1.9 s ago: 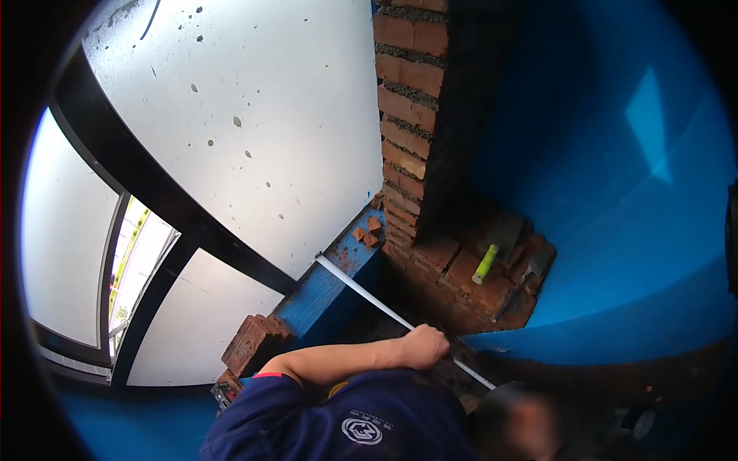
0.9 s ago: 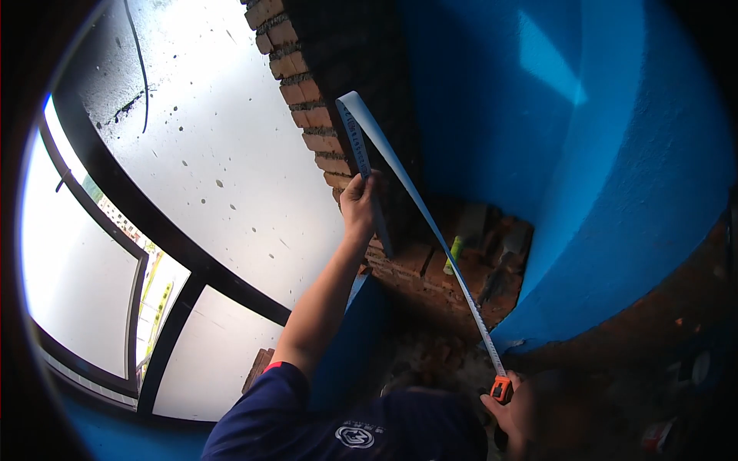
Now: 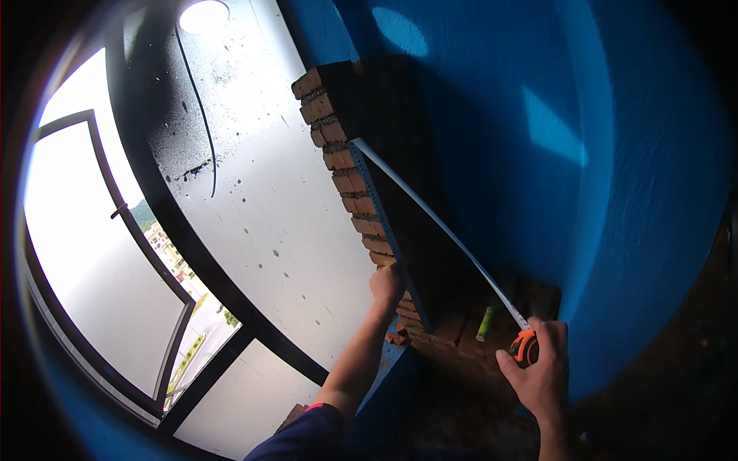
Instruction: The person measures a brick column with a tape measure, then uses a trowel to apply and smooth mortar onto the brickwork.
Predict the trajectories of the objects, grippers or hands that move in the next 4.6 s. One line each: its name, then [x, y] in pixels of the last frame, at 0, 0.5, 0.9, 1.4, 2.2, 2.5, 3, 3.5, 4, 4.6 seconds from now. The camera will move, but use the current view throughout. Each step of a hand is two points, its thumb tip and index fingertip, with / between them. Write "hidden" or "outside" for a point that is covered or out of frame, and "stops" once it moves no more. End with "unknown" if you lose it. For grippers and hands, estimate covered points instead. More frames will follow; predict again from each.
orange and black tape measure: [526, 347] [478, 199] [439, 123] [416, 107] [533, 271] [520, 422] [493, 432] outside [486, 424] [501, 290]
left hand: [402, 267]/[400, 272] [402, 267]/[399, 271] [404, 267]/[399, 271] [403, 268]/[399, 273] [417, 309]/[417, 302] [454, 422]/[460, 401] [449, 429]/[446, 424] [427, 429]/[425, 425] [487, 415]/[492, 413] [400, 428]/[399, 429]
right hand: [507, 355]/[534, 322] [475, 210]/[497, 168] [447, 124]/[460, 82] [435, 101]/[438, 73] [519, 290]/[538, 216] [512, 432]/[532, 396] [486, 444]/[500, 415] outside/[514, 451] [479, 432]/[485, 398] [567, 272]/[561, 260]

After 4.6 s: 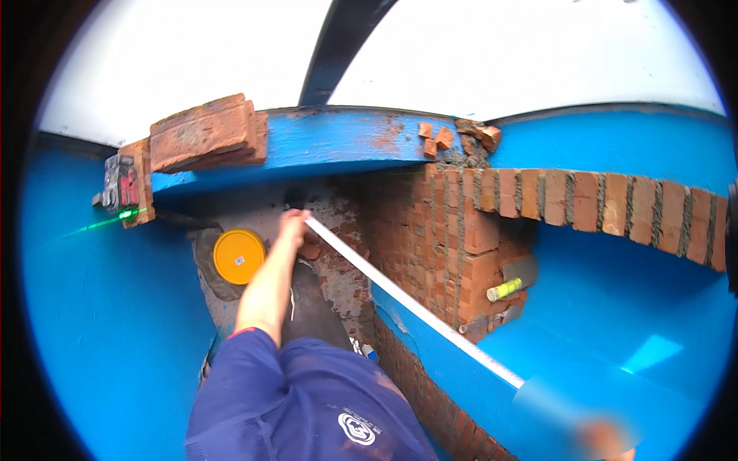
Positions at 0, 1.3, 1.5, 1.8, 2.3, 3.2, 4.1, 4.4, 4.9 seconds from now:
orange and black tape measure: [588, 431] [491, 263] [496, 261] [494, 259] [508, 261] [526, 267] [451, 382] [461, 369] [368, 158]
left hand: [310, 214]/[307, 212] [271, 298]/[271, 303] [278, 291]/[278, 295] [272, 302]/[271, 306] [272, 297]/[273, 301] [270, 298]/[270, 304] [326, 289]/[328, 288] [415, 307]/[420, 312] [341, 159]/[340, 140]
right hand: [580, 446]/[585, 426] [494, 270]/[506, 262] [489, 267]/[502, 260] [487, 264]/[502, 259] [500, 267]/[512, 259] [521, 280]/[532, 270] [424, 383]/[459, 357] [404, 346]/[436, 323] [431, 348]/[437, 338]

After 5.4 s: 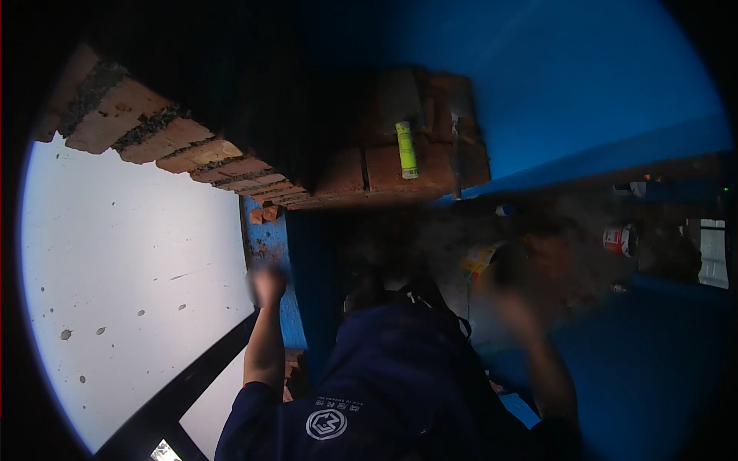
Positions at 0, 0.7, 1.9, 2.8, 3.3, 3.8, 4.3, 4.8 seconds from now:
trowel with green handle: [401, 121] [401, 121] [428, 200] [258, 304] [240, 315] [250, 345] [259, 358] [263, 353]
steel brick cleaver: [457, 138] [457, 138] [415, 173] [270, 325] [236, 329] [252, 360] [265, 378] [274, 362]
small broken brick piece: hidden [432, 114] [432, 114] [432, 114] [432, 114] [415, 125] [455, 173] hidden
left hand: [281, 276]/[271, 269] [285, 277]/[275, 266] [430, 230]/[422, 229] [314, 342]/[312, 339] [286, 363]/[289, 365] [290, 377]/[291, 375] [300, 390]/[302, 388] [306, 384]/[300, 377]
right hand: [473, 299]/[467, 295] [471, 229]/[484, 218] [439, 263]/[435, 267] [451, 140]/[454, 128] [415, 147]/[413, 107] [423, 134]/[407, 109] [444, 190]/[439, 153] [463, 162]/[465, 149]

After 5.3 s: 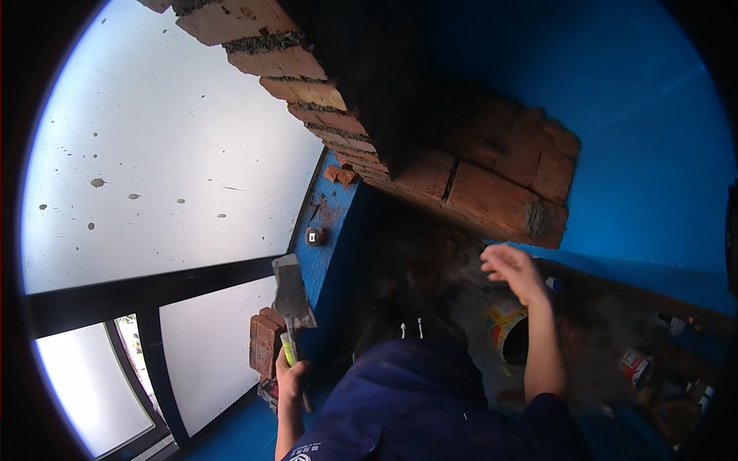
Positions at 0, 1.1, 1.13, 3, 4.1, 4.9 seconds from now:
trowel with green handle: [291, 309] [466, 341] [470, 337] [490, 327] [517, 379] [499, 192]
steel brick cleaver: [293, 313] [456, 367] [463, 358] [489, 349] [512, 384] [463, 196]
left hand: [306, 363]/[302, 347] [419, 307]/[416, 305] [421, 304]/[417, 302] [405, 286]/[404, 258] [509, 139]/[507, 119] [476, 258]/[480, 262]
right hand: [490, 259]/[485, 254] [453, 356]/[454, 357] [453, 357]/[454, 357] [471, 351]/[475, 356] [503, 384]/[506, 383] [461, 288]/[489, 256]

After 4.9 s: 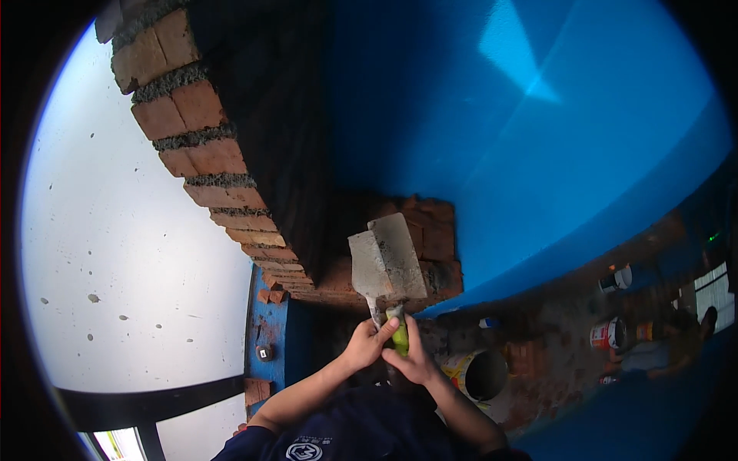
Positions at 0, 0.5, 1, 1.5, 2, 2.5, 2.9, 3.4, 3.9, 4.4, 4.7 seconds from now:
trowel with green handle: [394, 271] [464, 234] [455, 232] [446, 235] [432, 233] [424, 232] [419, 274] [441, 217] [419, 212] [411, 235] [420, 253]
steel brick cleaver: [371, 282] [352, 260] [365, 259] [395, 230] [391, 225] [390, 227] [394, 267] [355, 281] [355, 273] [359, 270] [363, 278]
left hand: [395, 320]/[401, 323] [362, 277]/[360, 283] [371, 265]/[370, 272] [396, 238]/[398, 244] [393, 232]/[390, 241] [393, 239]/[388, 242] [391, 292]/[386, 287] [359, 287]/[359, 290] [361, 277]/[364, 279] [366, 274]/[370, 277] [371, 287]/[373, 292]
right hand: [393, 344]/[404, 316] [439, 265]/[452, 257] [431, 264]/[440, 256] [423, 261]/[440, 254] [413, 259]/[418, 253] [419, 261]/[418, 257] [425, 311]/[423, 300] [443, 257]/[450, 238] [434, 253]/[436, 233] [430, 270]/[429, 249] [445, 289]/[444, 270]

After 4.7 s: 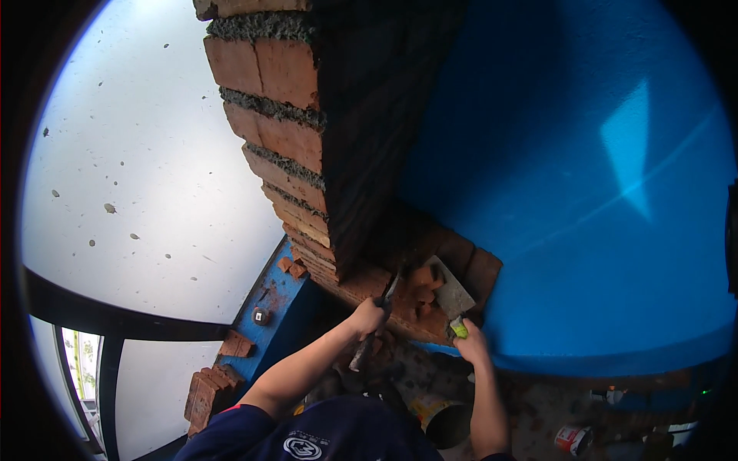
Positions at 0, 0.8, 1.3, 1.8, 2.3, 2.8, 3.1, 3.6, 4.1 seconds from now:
trowel with green handle: [450, 294] [456, 233] [450, 226] [451, 231] [441, 230] [430, 249] [421, 252] [420, 264] [455, 276]
steel brick cleaver: [386, 297] [334, 350] [312, 354] [306, 362] [303, 359] [308, 359] [335, 328] [355, 305] [351, 329]
left hand: [389, 309]/[389, 314] [332, 367]/[337, 362] [310, 374]/[315, 369] [306, 383]/[310, 378] [301, 378]/[304, 372] [310, 377]/[312, 372] [335, 346]/[338, 342] [361, 312]/[360, 311] [348, 346]/[352, 345]
right hand: [457, 338]/[464, 319] [463, 269]/[468, 249] [457, 257]/[461, 236] [462, 262]/[463, 243] [447, 258]/[452, 238] [444, 274]/[443, 254] [448, 278]/[439, 258] [458, 301]/[448, 279] [468, 319]/[474, 299]

